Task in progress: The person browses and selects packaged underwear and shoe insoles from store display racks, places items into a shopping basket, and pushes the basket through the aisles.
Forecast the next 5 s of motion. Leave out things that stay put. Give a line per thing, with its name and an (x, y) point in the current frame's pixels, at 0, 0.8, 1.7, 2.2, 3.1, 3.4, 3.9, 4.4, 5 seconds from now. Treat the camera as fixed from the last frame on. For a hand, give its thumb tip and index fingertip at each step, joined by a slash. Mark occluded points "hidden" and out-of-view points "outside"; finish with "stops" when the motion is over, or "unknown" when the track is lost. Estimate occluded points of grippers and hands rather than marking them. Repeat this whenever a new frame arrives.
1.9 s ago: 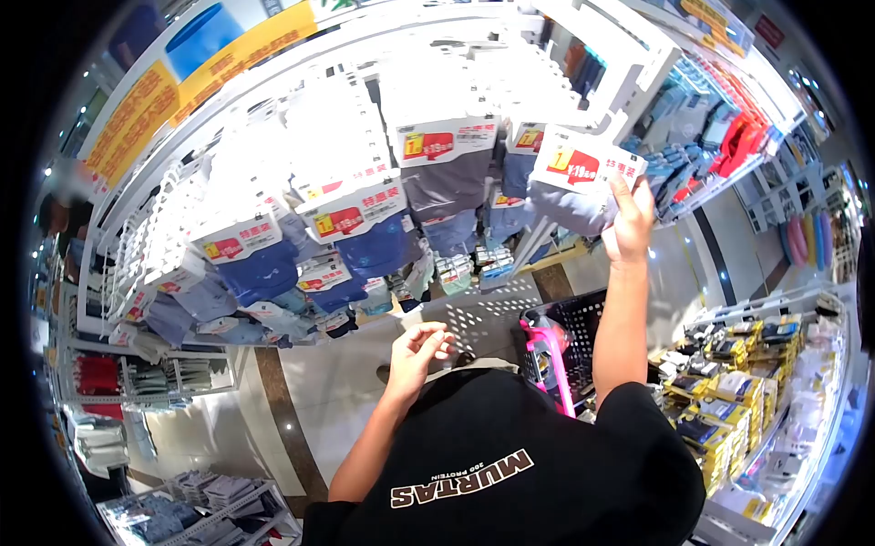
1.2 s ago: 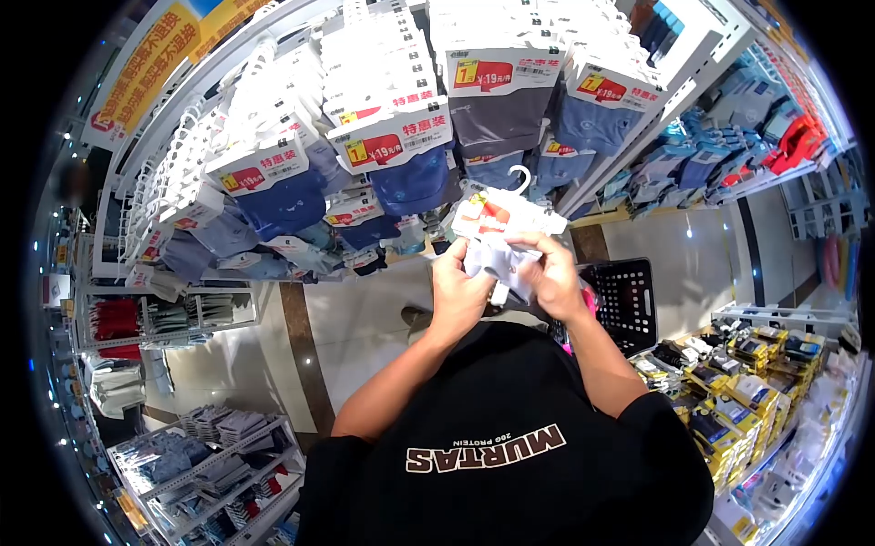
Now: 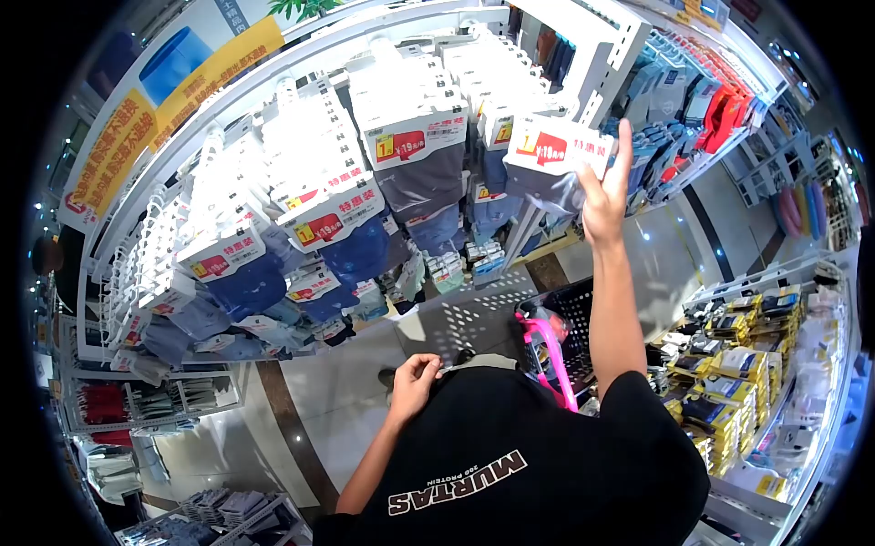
black shopping basket with pink handle: (563, 339) (563, 339) (593, 327) (627, 316) (666, 281) (677, 265) (675, 267) (681, 267) (682, 265)
green striped underwear pack with blue card: hidden hidden hidden (634, 95) (634, 95) (634, 95) (634, 95) (637, 95) (694, 176)
left hand: (436, 360)/(438, 358) (443, 365)/(445, 365) (556, 354)/(561, 350) (595, 340)/(598, 334) (667, 271)/(666, 266) (691, 264)/(699, 253) (663, 142)/(659, 123) (660, 95)/(648, 91) (706, 165)/(695, 161)
right hand: (575, 164)/(607, 126) (545, 279)/(557, 265) (563, 367)/(570, 374) (606, 353)/(611, 356) (675, 282)/(673, 287) (694, 267)/(695, 271) (711, 249)/(715, 258) (718, 237)/(722, 233) (707, 165)/(697, 161)

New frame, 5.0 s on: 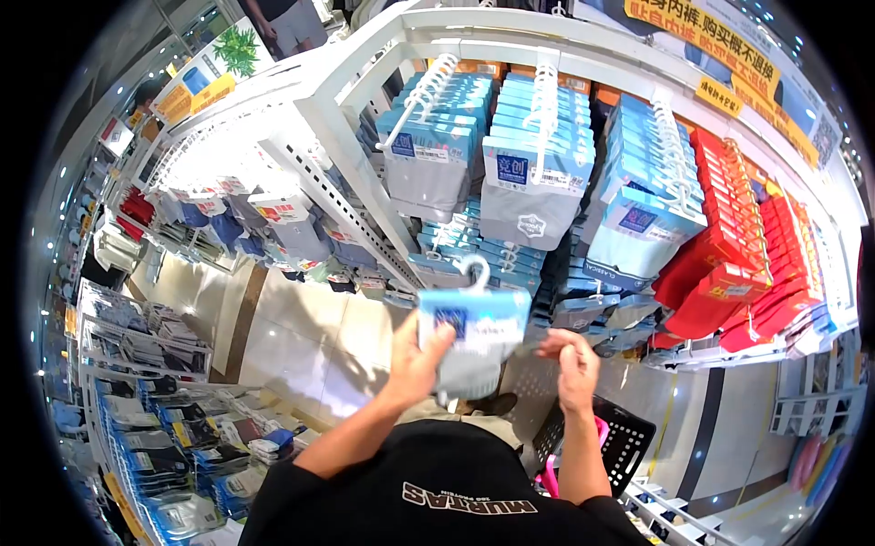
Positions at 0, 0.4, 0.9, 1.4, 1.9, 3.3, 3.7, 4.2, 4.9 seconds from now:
green striped underwear pack with blue card: (472, 339) (455, 353) (404, 337) (386, 332) (390, 333) (397, 334) (403, 339) (429, 285) (433, 181)
left hand: (449, 329)/(452, 315) (420, 355)/(435, 350) (374, 344)/(374, 349) (353, 342)/(356, 344) (337, 330)/(345, 341) (365, 356)/(367, 346) (357, 353)/(363, 343) (367, 367)/(373, 363) (363, 367)/(368, 367)
right hand: (560, 346)/(553, 331) (466, 344)/(493, 306) (380, 376)/(396, 352) (381, 348)/(382, 338) (401, 326)/(395, 317) (372, 350)/(386, 357) (390, 343)/(397, 353) (413, 305)/(422, 272) (442, 209)/(471, 178)

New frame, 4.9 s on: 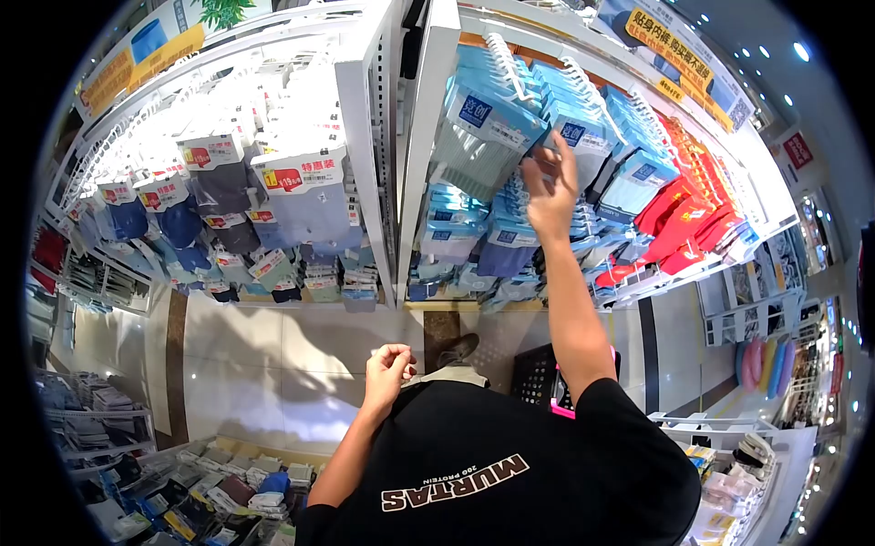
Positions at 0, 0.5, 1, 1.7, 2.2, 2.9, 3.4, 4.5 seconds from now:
gray underwear pack with hexagon logo and blue card: (577, 147) (565, 150) (593, 207) (439, 309) (432, 307) (435, 309) (424, 324) (426, 324)
left hand: (407, 351)/(408, 350) (418, 346)/(420, 345) (419, 345)/(421, 342) (424, 333)/(427, 318) (429, 329)/(423, 320) (411, 339)/(422, 337) stops
right hand: (528, 161)/(552, 138) (589, 148)/(611, 146) (638, 198)/(636, 183) (451, 322)/(451, 305) (431, 328)/(435, 319) (464, 304)/(460, 305) (418, 355)/(429, 333) (432, 335)/(435, 333)

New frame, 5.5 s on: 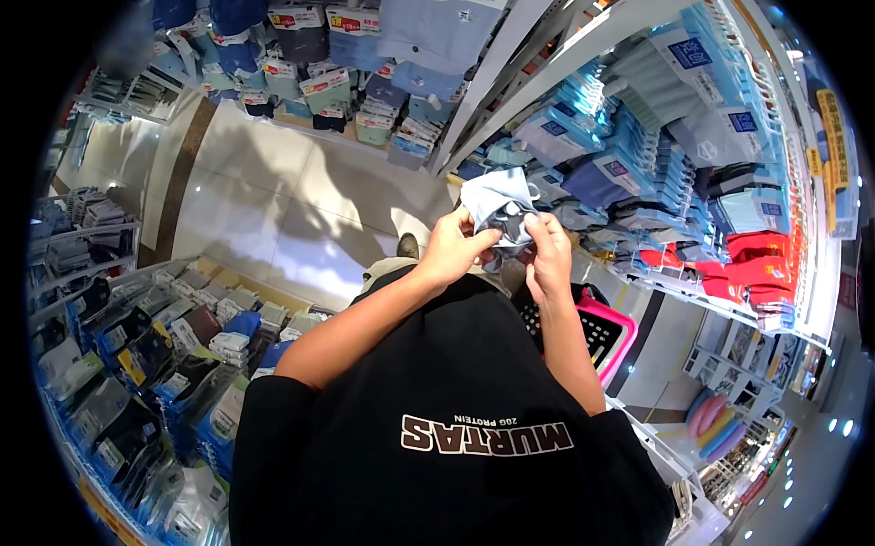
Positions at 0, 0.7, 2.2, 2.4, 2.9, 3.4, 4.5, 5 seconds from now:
gray underwear pack with hexagon logo and blue card: (499, 210) (500, 218) (513, 207) (530, 208) (743, 186) (722, 146) (724, 156) (724, 156)
light blue underwear pack with navy waistband: (755, 212) (755, 212) (755, 212) (755, 212) (755, 212) (755, 212) (733, 183) (759, 239)
left hand: (500, 232)/(495, 226) (492, 238)/(486, 229) (482, 232)/(485, 220) (479, 228)/(483, 230) (467, 228)/(469, 234) (448, 240)/(449, 245) (558, 277)/(554, 281) (620, 292)/(615, 290)
right hand: (531, 218)/(527, 219) (525, 225)/(529, 219) (533, 233)/(547, 214) (579, 226)/(585, 215) (772, 212)/(779, 208) (734, 176)/(728, 169) (774, 226)/(778, 227) (797, 294)/(801, 280)

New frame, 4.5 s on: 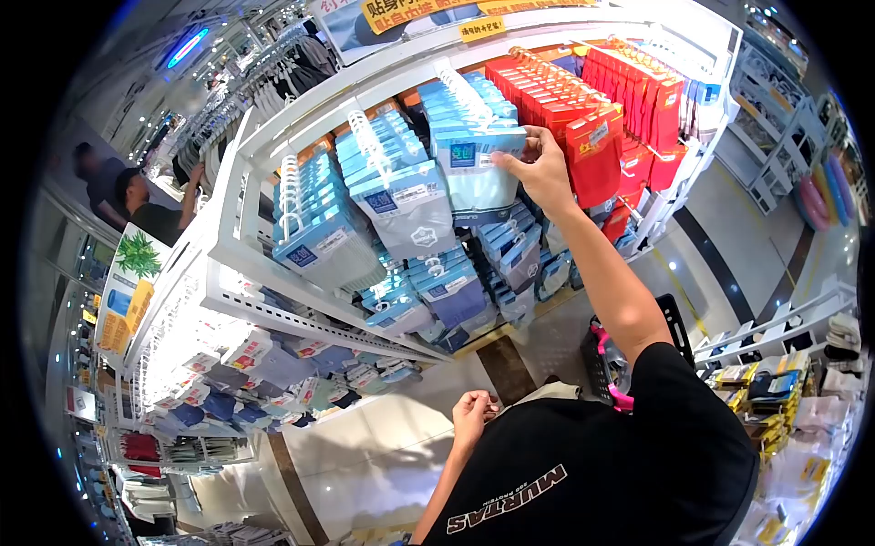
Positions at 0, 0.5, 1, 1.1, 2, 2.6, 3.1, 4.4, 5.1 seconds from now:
light blue underwear pack with navy waistband: (481, 171) (522, 174) (529, 316) (532, 316) (547, 329) (546, 333) (560, 321) (555, 310) (546, 303)
left hand: (482, 393)/(488, 395) (520, 357)/(520, 358) (529, 346)/(528, 328) (527, 339)/(531, 326) (555, 343)/(555, 336) (553, 336)/(559, 341) (553, 344)/(558, 347) (523, 306)/(542, 302) (529, 334)/(537, 329)
right hand: (495, 157)/(517, 134) (563, 149)/(552, 133) (557, 279)/(555, 238) (562, 285)/(555, 263) (573, 308)/(560, 318) (567, 340)/(559, 329) (583, 317)/(577, 312) (572, 318)/(565, 311) (564, 296)/(555, 288)

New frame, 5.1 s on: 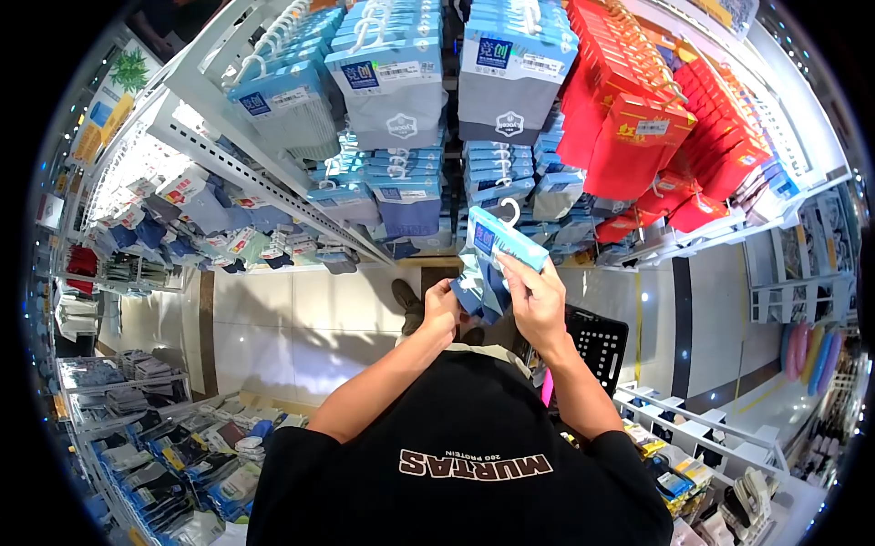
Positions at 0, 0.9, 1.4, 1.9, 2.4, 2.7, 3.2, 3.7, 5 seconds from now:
light blue underwear pack with navy waistband: (495, 263) (526, 195) (503, 90) (502, 104) (502, 112) (505, 112) (508, 110) (541, 121) (543, 103)
red underwear pack with gold lettering: (637, 147) (637, 147) (637, 147) (637, 147) (637, 147) (637, 147) (637, 147) (637, 147) (612, 236)
left hand: (461, 285)/(471, 285) (448, 284)/(451, 286) (457, 301)/(459, 305) (462, 306)/(464, 309) (465, 311)/(466, 313) (467, 309)/(467, 313) (467, 116)/(452, 81) (550, 51)/(555, 18) (539, 301)/(543, 271)
right hand: (509, 271)/(504, 257) (556, 202)/(584, 165) (534, 80)/(551, 60) (518, 149)/(534, 133) (513, 171)/(534, 170) (525, 167)/(548, 171) (513, 172)/(538, 173) (527, 190)/(543, 201) (663, 222)/(677, 192)

